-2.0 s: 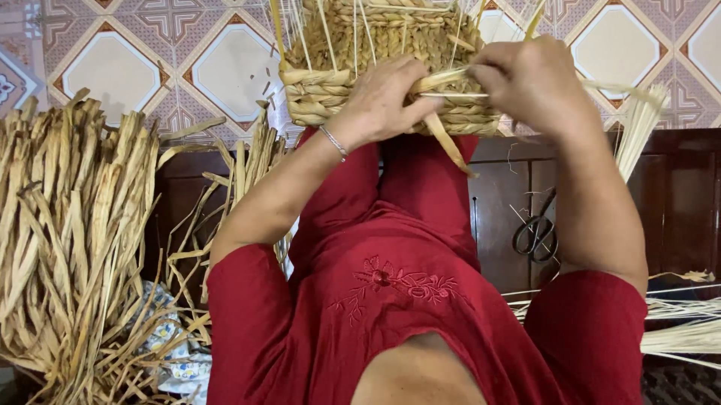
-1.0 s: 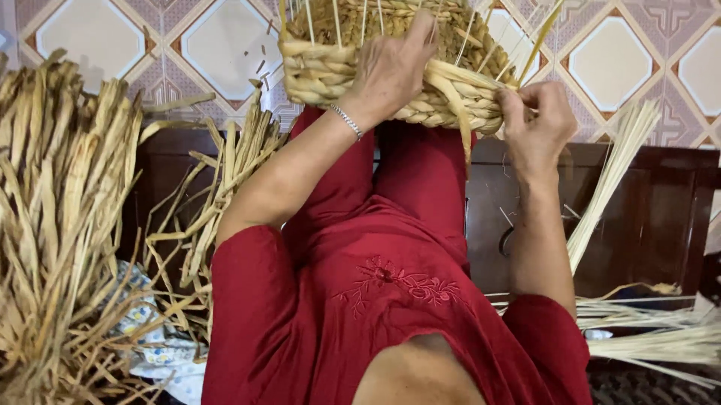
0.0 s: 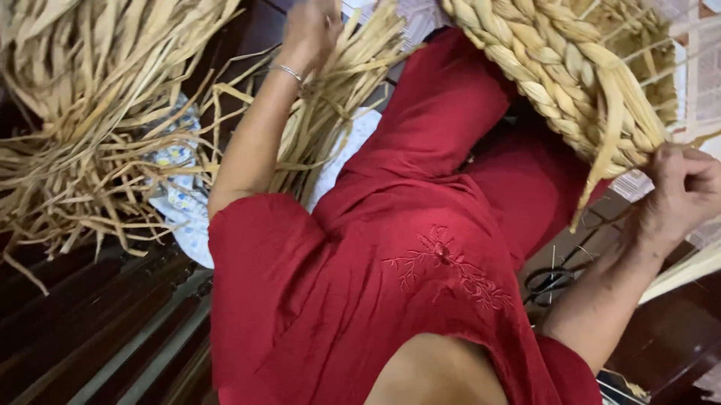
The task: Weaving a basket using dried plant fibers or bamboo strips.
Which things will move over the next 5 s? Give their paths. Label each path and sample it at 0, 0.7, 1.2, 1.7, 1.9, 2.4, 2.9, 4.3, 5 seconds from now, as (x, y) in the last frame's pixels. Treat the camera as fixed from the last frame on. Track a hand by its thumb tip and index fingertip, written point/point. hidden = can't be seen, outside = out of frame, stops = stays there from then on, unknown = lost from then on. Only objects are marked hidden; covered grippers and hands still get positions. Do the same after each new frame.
woven fiber basket: (569, 73) (574, 61) (595, 57) (618, 38) (611, 41) (603, 39) (605, 42) (595, 40) (615, 44)
dried fiber strand: hidden (458, 80) (669, 254) (678, 178) (702, 179) (713, 157) outside (706, 202) outside
left hand: (343, 12)/(333, 19) (424, 91)/(417, 85) (620, 76)/(646, 48) (609, 83)/(620, 77) (602, 95)/(601, 87) (636, 52)/(705, 16) (608, 95)/(677, 79) (632, 79)/(676, 47) (619, 110)/(652, 108)
right hand: (667, 154)/(668, 168) (530, 141)/(538, 119) outside (659, 103)/(663, 106) (637, 92)/(652, 98) (617, 130)/(649, 136) (714, 134)/outside (654, 146)/(672, 153) outside

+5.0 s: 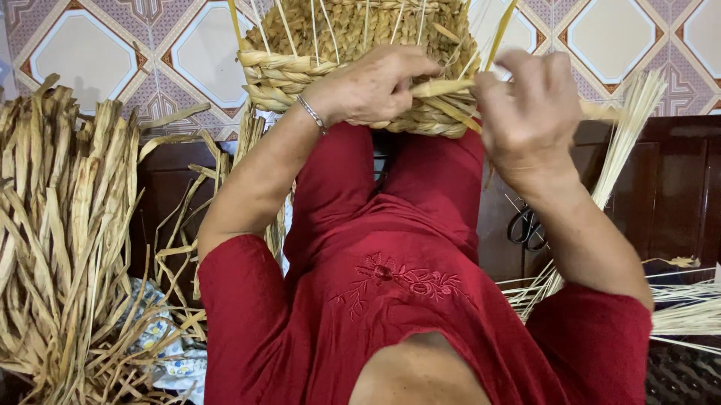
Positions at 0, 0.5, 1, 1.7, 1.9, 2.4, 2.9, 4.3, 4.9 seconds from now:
woven fiber basket: (360, 62) (363, 61) (361, 60) (364, 59) (363, 56) (359, 57) (358, 56) (341, 59) (336, 71)
dried fiber strand: (535, 99) (552, 90) (528, 106) (511, 104) (505, 106) (498, 137) (473, 124) hidden hidden
left hand: (411, 94)/(431, 78) (431, 89)/(430, 82) (418, 92)/(415, 90) (432, 73)/(451, 59) (436, 85)/(456, 72) (452, 89)/(446, 83) (434, 99)/(430, 91) (440, 83)/(437, 80) (437, 95)/(437, 90)
right hand: (472, 80)/(488, 78) (488, 84)/(493, 88) (454, 87)/(481, 91) (463, 133)/(473, 112) (487, 104)/(490, 93) (488, 84)/(491, 78) (460, 85)/(490, 91) (458, 89)/(468, 48) (518, 78)/(506, 86)

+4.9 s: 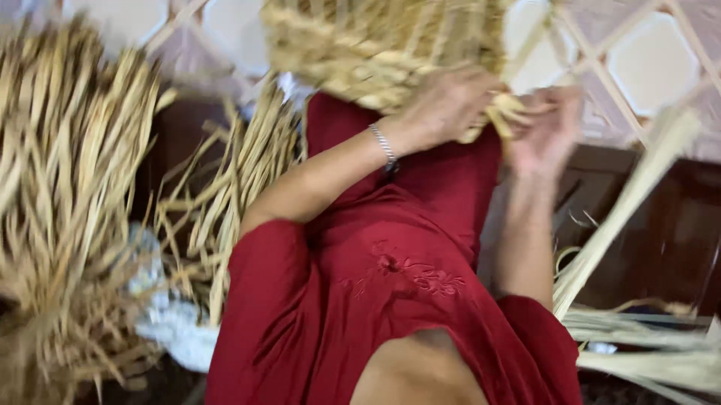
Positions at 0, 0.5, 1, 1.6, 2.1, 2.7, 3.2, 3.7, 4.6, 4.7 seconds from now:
woven fiber basket: (389, 54) (391, 71) (378, 61) (378, 61) (385, 46) (390, 47) (386, 46) (387, 43) (353, 49) (346, 47)
dried fiber strand: hidden hidden (229, 104) (443, 153) (538, 126) (609, 202) (608, 181) (613, 193) (397, 160) (396, 156)
left hand: (486, 95)/(486, 91) (239, 92)/(235, 89) (249, 114)/(249, 114) (423, 133)/(424, 125) (475, 76)/(484, 74) (465, 84)/(483, 62) (472, 83)/(461, 99) (493, 100)/(468, 105) (257, 81)/(260, 88) (249, 80)/(252, 87)
right hand: (569, 92)/(554, 98) (602, 102)/(583, 101) (585, 122)/(570, 109) (542, 126)/(519, 112) (715, 99)/(704, 93) (505, 86)/(499, 86) (488, 134)/(515, 104) (511, 80)/(511, 74) (491, 21)/(497, 13) (491, 17)/(495, 6)

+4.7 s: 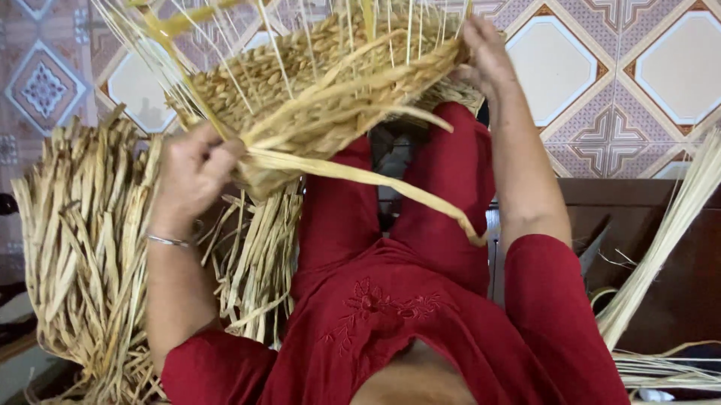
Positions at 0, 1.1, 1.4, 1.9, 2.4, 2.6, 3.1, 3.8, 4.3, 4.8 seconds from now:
woven fiber basket: (327, 88) (420, 70) (415, 76) (402, 77) (407, 76) (404, 74) (410, 73) (404, 71) (415, 67) (423, 68)
dried fiber strand: (377, 180) (416, 171) (423, 173) (407, 185) (404, 199) (393, 186) (403, 185) (410, 119) (436, 88) (459, 131)
left hand: (231, 141)/(237, 146) (310, 90)/(302, 71) (322, 96)/(328, 81) (338, 119)/(335, 92) (336, 112)/(330, 93) (326, 102)/(325, 86) (329, 85)/(320, 57) (338, 120)/(344, 87) (341, 95)/(341, 93) (336, 89)/(328, 90)
right hand: (463, 27)/(469, 15) (414, 84)/(405, 68) (357, 108)/(336, 87) (326, 99)/(322, 93) (358, 94)/(361, 96) (360, 98)/(366, 99) (344, 111)/(352, 111) (346, 82)/(349, 83) (385, 85)/(400, 87) (364, 94)/(382, 84)

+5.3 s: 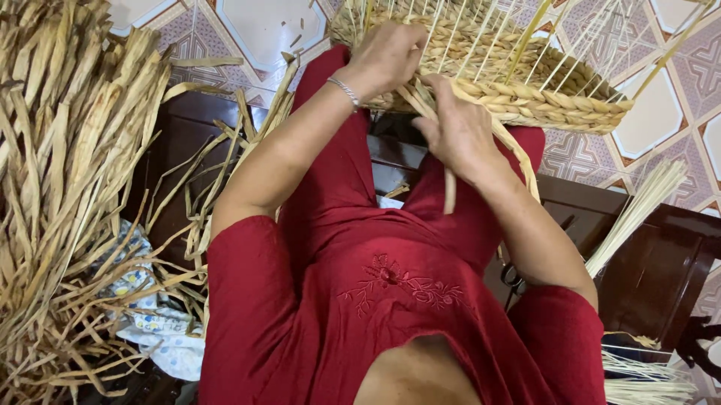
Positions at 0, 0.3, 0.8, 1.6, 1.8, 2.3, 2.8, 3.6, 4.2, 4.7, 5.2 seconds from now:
dried fiber strand: (509, 141) (486, 125) (479, 163) (449, 117) (439, 103) (590, 103) (598, 101) (564, 156) (556, 116) (496, 167) (483, 126)
left hand: (407, 54)/(412, 47) (395, 81)/(417, 63) (420, 70)/(415, 66) (414, 51)/(418, 32) (403, 49)/outside (421, 74)/(438, 62) (445, 72)/(440, 58) (439, 54)/(445, 17) (437, 65)/(447, 59) (457, 102)/(447, 79) (448, 82)/(445, 79)
right hand: (418, 120)/(434, 86) (451, 68)/(445, 57) (456, 72)/(463, 72) (449, 80)/(463, 84) (449, 100)/(470, 96) (489, 63)/(494, 63) (483, 71)/(490, 75) (484, 81)/(482, 91) (465, 92)/(467, 79) (470, 77)/(484, 77) (459, 72)/(475, 74)

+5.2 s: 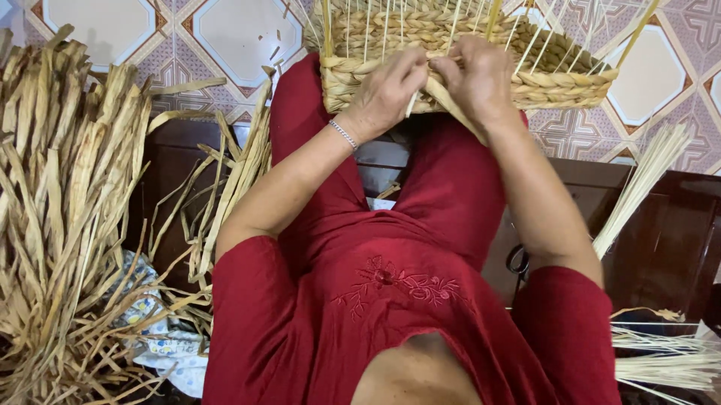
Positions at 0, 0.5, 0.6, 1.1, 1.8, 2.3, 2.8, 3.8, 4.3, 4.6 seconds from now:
woven fiber basket: (464, 56) (459, 57) (458, 57) (457, 63) (449, 61) (456, 55) (463, 44) (474, 48) (470, 47) (482, 50)
dried fiber strand: (462, 115) (433, 91) (425, 86) (423, 84) (423, 85) hidden hidden hidden hidden hidden
dried fiber strand: hidden hidden hidden hidden (249, 107) (439, 101) (592, 166) (549, 131) (625, 120) (601, 142)
left hand: (419, 76)/(414, 74) (425, 36)/(418, 23) (427, 36)/(420, 35) (293, 44)/(300, 39) (247, 132)/(244, 128) (387, 117)/(389, 113) (414, 52)/(416, 36) (422, 43)/(420, 6) (427, 45)/(432, 37) (424, 65)/(442, 42)
right hand: (431, 64)/(448, 64) (437, 72)/(454, 58) (428, 73)/(437, 57) (425, 76)/(422, 58) (424, 77)/(420, 61) (498, 74)/(475, 67) (650, 46)/(662, 33) (448, 70)/(463, 62) (499, 107)/(515, 89) (502, 53)/(516, 32)

